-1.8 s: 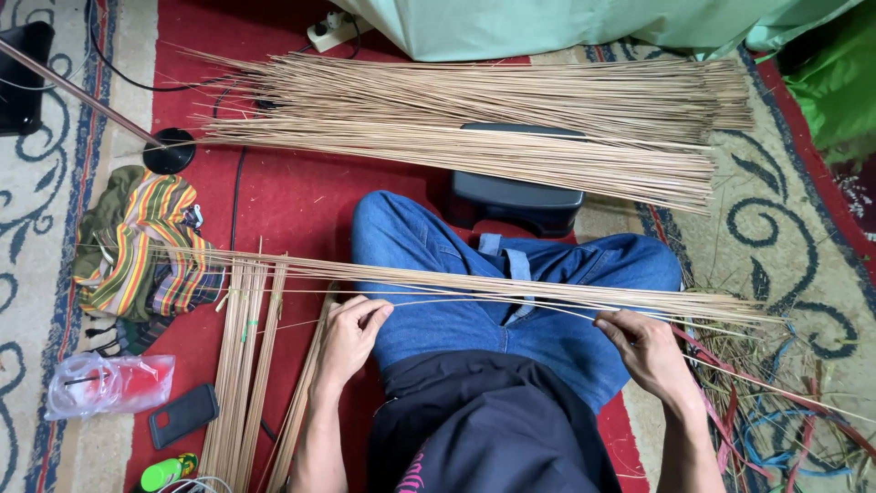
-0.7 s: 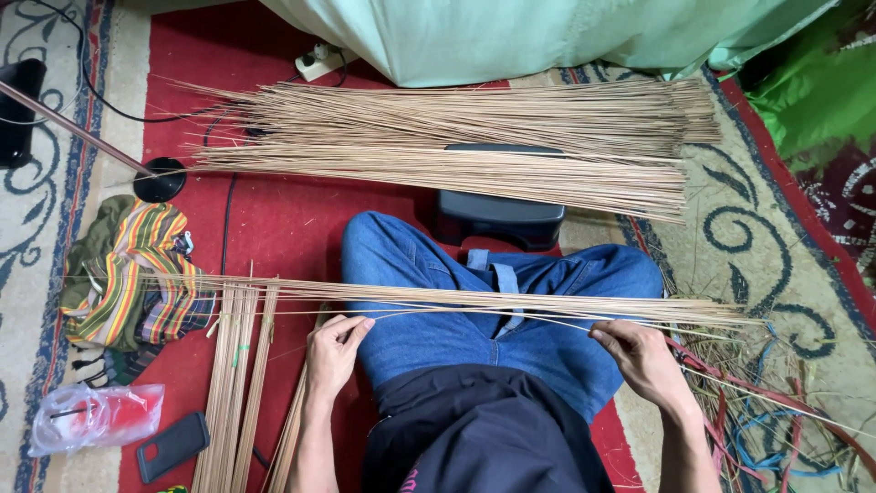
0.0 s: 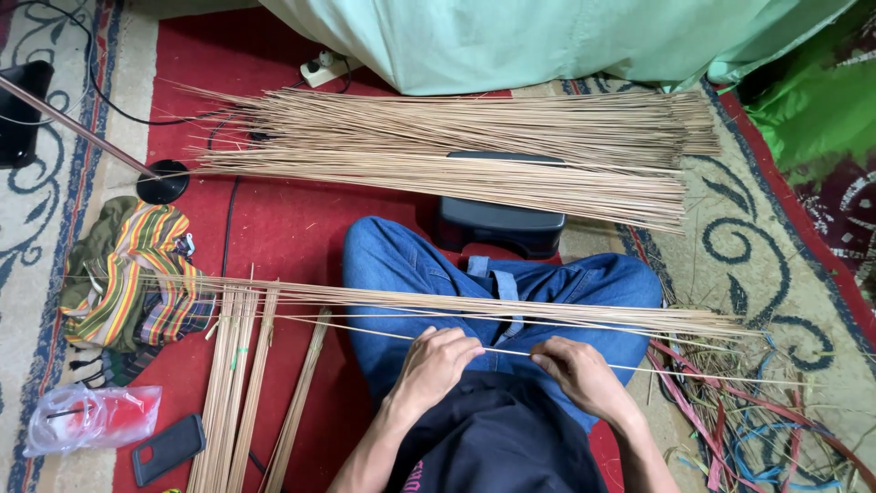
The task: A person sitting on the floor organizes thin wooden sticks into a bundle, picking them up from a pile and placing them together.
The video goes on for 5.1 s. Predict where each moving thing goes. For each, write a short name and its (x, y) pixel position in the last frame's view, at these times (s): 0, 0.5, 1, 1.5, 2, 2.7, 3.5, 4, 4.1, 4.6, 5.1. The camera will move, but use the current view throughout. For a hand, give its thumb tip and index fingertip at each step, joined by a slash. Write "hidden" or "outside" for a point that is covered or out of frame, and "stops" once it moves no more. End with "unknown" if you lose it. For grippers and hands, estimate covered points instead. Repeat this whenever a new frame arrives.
single thin wooden stick: (504, 352) (486, 351) (481, 333) (479, 319) hidden hidden hidden hidden hidden hidden hidden
single thin wooden stick: hidden hidden hidden hidden hidden hidden hidden (471, 216) (471, 219) (490, 243) (495, 323)
left hand: (480, 349)/(478, 349) (463, 350)/(463, 351) (453, 339)/(449, 336) (451, 319)/(454, 322) (457, 301)/(458, 298) (454, 313)/(453, 301) (464, 241)/(453, 208) (456, 240)/(448, 211) (450, 238)/(444, 212) (459, 237)/(452, 234) (467, 321)/(461, 318)
right hand: (534, 360)/(534, 360) (542, 354)/(541, 355) (567, 337)/(566, 335) (570, 330)/(562, 326) (582, 317)/(583, 314) (543, 327)/(546, 300) (526, 239)/(531, 219) (531, 234)/(536, 227) (532, 234)/(539, 232) (593, 267)/(599, 268) (528, 327)/(542, 339)

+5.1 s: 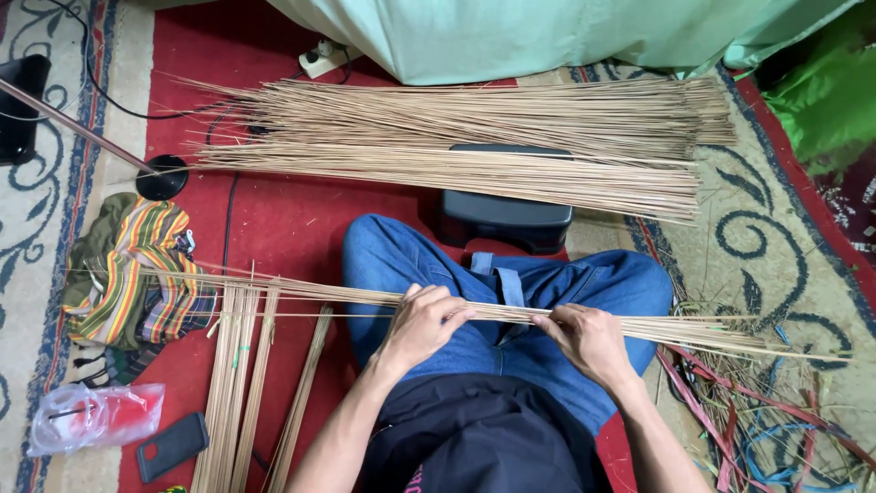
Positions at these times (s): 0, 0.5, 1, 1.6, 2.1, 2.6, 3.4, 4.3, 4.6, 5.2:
single thin wooden stick: (504, 316) (494, 351) (492, 357) (493, 333) (491, 319) (490, 329) (487, 337) (492, 337) (490, 348) (496, 350)
left hand: (474, 314)/(468, 311) (462, 345)/(453, 348) (448, 350)/(441, 354) (391, 339)/(396, 343) (380, 328)/(385, 328) (365, 328)/(371, 328) (370, 332)/(372, 335) (442, 336)/(447, 333) (438, 340)/(443, 341) (478, 349)/(485, 348)
right hand: (537, 320)/(552, 332) (503, 357)/(514, 366) (507, 358)/(509, 365) (547, 344)/(544, 343) (548, 337)/(547, 337) (533, 341)/(533, 343) (537, 348)/(536, 348) (521, 343)/(514, 341) (517, 354)/(509, 356) (510, 353)/(503, 351)

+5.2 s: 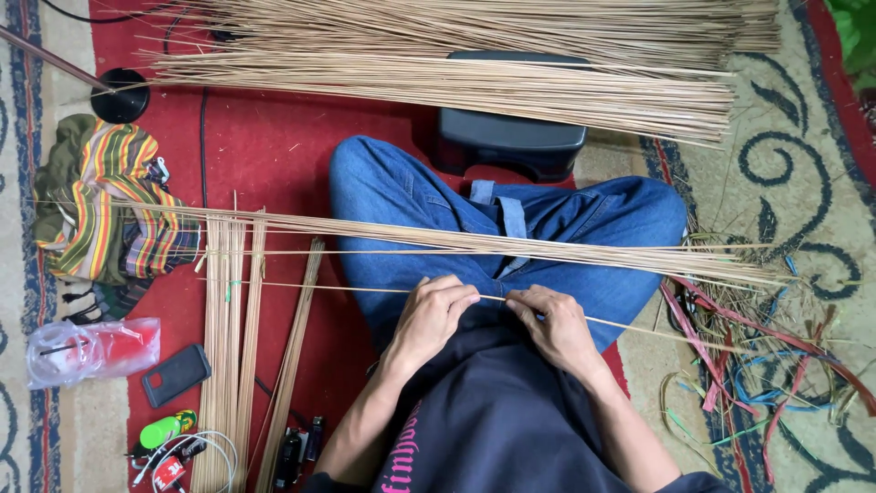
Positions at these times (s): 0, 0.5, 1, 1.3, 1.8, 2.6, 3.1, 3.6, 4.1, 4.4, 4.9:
single thin wooden stick: (495, 299) (492, 303) (496, 305) (480, 303) (489, 299) (487, 271) hidden hidden hidden hidden hidden
left hand: (477, 298)/(484, 297) (449, 312)/(450, 304) (488, 306)/(494, 302) (451, 303)/(457, 299) (476, 302)/(483, 298) (468, 272)/(471, 268) (428, 264)/(429, 234) (428, 259)/(426, 242) (455, 237)/(441, 206) (470, 160)/(463, 129) (446, 176)/(463, 130)
right hand: (510, 302)/(503, 299) (549, 308)/(541, 305) (515, 308)/(505, 305) (544, 311)/(536, 307) (533, 304)/(525, 300) (570, 285)/(575, 282) (577, 277)/(590, 249) (566, 275)/(559, 256) (547, 248)/(559, 219) (549, 167)/(557, 141) (559, 166)/(562, 146)

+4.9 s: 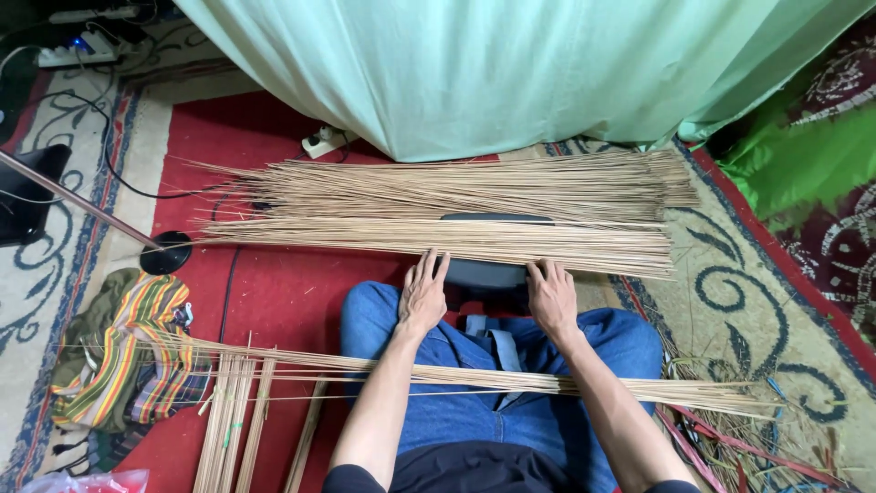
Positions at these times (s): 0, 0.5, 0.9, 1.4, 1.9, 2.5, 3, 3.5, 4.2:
single thin wooden stick: hidden (461, 281) (468, 286) (488, 333) (475, 361) (477, 374) (475, 358) (475, 356) (484, 390)
left hand: (436, 292)/(448, 255) (434, 283)/(440, 265) (448, 288)/(446, 285) (435, 330)/(436, 323) (446, 356)/(444, 355) (439, 370)/(435, 373) (401, 372)/(398, 372) (372, 369)/(373, 366) (474, 389)/(478, 387)
right hand: (527, 279)/(527, 264) (528, 283)/(535, 278) (533, 292)/(542, 289) (535, 341)/(548, 350) (511, 369)/(517, 371) (518, 385)/(530, 396) (555, 373)/(561, 383) (564, 371)/(568, 378) (498, 393)/(507, 402)

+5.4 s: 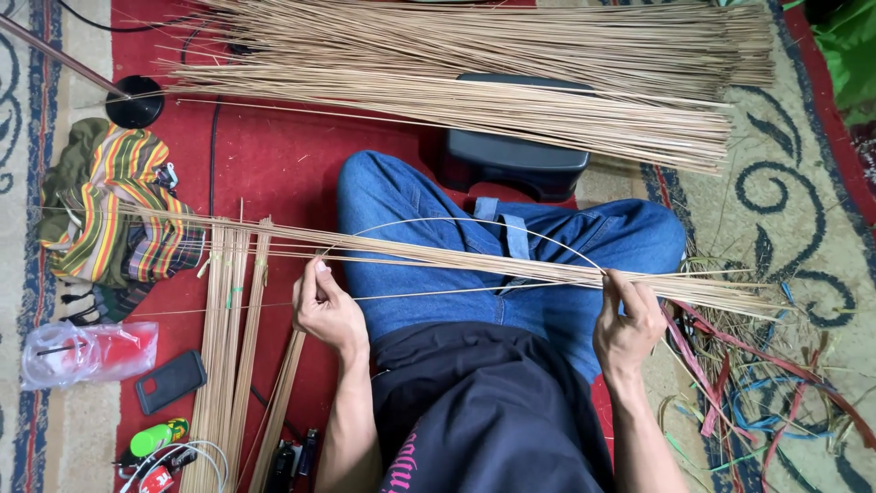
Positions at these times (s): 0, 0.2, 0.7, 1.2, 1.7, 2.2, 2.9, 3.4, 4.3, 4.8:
single thin wooden stick: (486, 222) (482, 218) (483, 223) (509, 305) (511, 285) (515, 254) (510, 254) (501, 229) (504, 280) (483, 292)
left hand: (319, 264)/(322, 256) (308, 262)/(309, 256) (323, 260)/(325, 249) (475, 298)/(474, 303) (478, 287)/(481, 283) (396, 271)/(404, 278) (354, 300)/(361, 290) (351, 275)/(368, 281) (468, 282)/(475, 280) (429, 306)/(424, 300)
right hand: (609, 277)/(606, 271) (600, 279)/(597, 275) (598, 283)/(595, 278) (554, 314)/(552, 306) (559, 297)/(555, 292) (614, 284)/(608, 282) (636, 289)/(637, 278) (628, 288)/(622, 284) (541, 288)/(538, 282) (556, 291)/(554, 287)

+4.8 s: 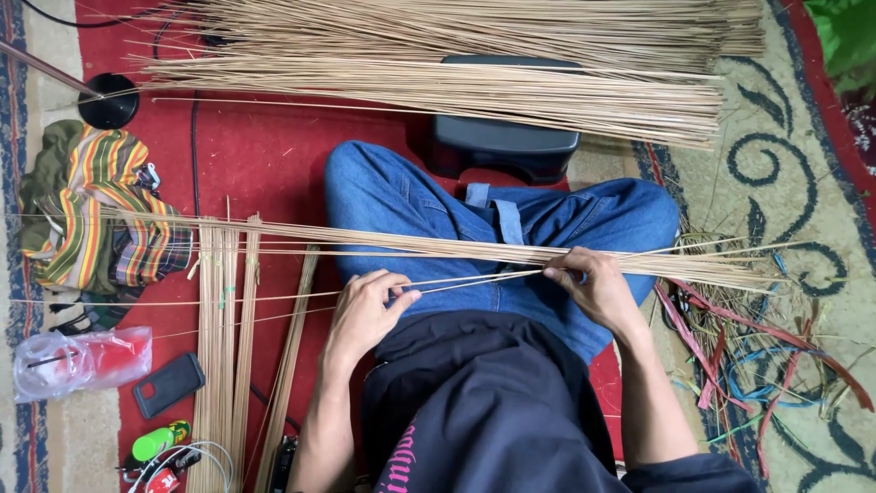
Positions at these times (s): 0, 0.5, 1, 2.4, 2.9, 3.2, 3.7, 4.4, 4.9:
small bundle of thin wooden sticks: (460, 249) (460, 249) (467, 251) (459, 278) (459, 278) (459, 278) (459, 278) (452, 256) (462, 296)
single thin wooden stick: hidden hidden hidden hidden (477, 164) (474, 176) (480, 249) hidden hidden
left hand: (417, 294)/(412, 288) (420, 294)/(418, 291) (428, 253)/(427, 249) (434, 158)/(448, 137) (414, 167)/(430, 139) (424, 177)/(420, 170) (463, 251)/(466, 245) (421, 249)/(426, 243) (442, 218)/(447, 195)
right hand: (545, 274)/(544, 270) (514, 284)/(513, 278) (533, 265)/(528, 261) (543, 168)/(546, 155) (557, 166)/(556, 167) (589, 182)/(591, 179) (514, 260)/(517, 258) (530, 262)/(529, 255) (543, 233)/(548, 210)

